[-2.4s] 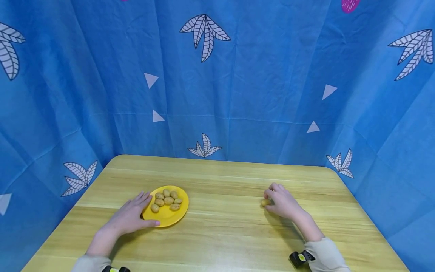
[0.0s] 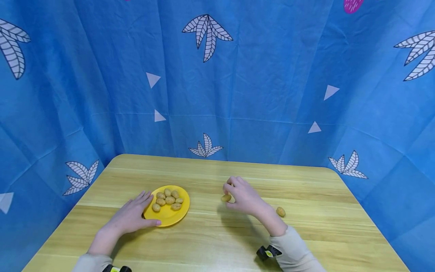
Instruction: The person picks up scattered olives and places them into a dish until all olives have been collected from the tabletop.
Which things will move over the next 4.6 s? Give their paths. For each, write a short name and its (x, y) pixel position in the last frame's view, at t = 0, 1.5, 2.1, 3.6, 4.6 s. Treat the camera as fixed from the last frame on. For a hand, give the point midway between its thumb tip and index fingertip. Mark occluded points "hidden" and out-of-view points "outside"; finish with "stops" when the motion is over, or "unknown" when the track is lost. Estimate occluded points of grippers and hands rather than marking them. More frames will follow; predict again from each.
yellow-brown olive: (226, 198) (187, 205) (174, 206) (164, 207) (165, 207)
right hand: (228, 199) (189, 207) (175, 208) (168, 207) (175, 203)

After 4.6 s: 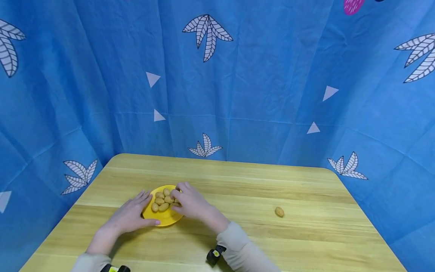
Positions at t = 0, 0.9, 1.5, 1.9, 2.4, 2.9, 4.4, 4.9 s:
yellow-brown olive: (279, 212) (279, 212) (279, 212) (279, 212) (279, 212) (279, 212) (276, 211) (268, 208)
right hand: (174, 203) (201, 198) (229, 198) (247, 201) (271, 204) (282, 209) (278, 211) (270, 207)

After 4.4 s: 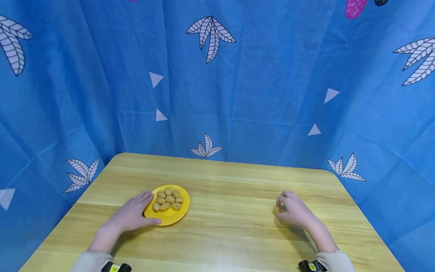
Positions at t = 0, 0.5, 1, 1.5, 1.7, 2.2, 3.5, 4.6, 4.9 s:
yellow-brown olive: (277, 211) (269, 207) (260, 206) (249, 206) (244, 206) (234, 207) (204, 211) (176, 210) (171, 211)
right hand: (279, 210) (271, 207) (261, 206) (251, 206) (246, 206) (236, 206) (206, 210) (177, 210) (174, 210)

